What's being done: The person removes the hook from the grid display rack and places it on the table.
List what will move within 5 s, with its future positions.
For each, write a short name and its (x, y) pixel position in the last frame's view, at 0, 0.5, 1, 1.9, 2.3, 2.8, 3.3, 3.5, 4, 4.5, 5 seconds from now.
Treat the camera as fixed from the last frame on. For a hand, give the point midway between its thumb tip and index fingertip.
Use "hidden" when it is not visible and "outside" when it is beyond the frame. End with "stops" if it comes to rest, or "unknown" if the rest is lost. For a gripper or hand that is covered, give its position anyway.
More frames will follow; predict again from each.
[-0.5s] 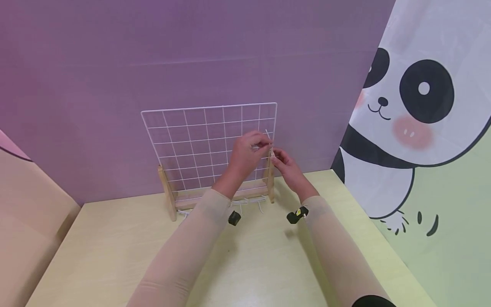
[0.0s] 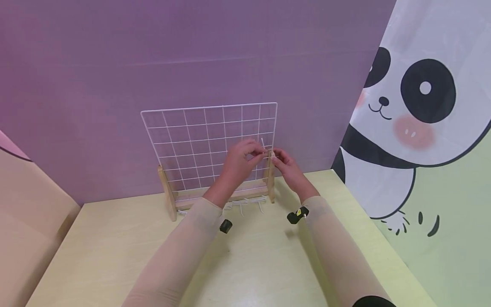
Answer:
small white wire hook: (264, 148) (253, 156) (241, 163) (226, 175) (222, 181) (215, 188) (213, 196) (215, 202) (215, 208) (218, 212) (218, 214)
left hand: (259, 154) (249, 161) (238, 169) (223, 181) (217, 186) (210, 195) (206, 203) (207, 206) (207, 211) (207, 215) (208, 215)

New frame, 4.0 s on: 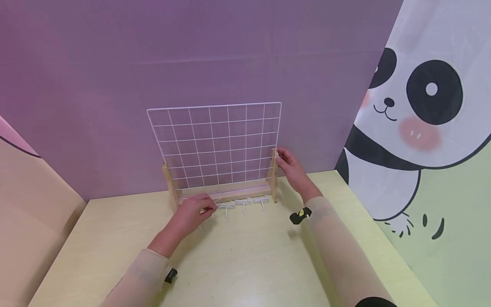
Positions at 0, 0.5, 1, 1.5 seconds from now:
small white wire hook: (218, 206) (220, 211) (221, 213) (221, 216)

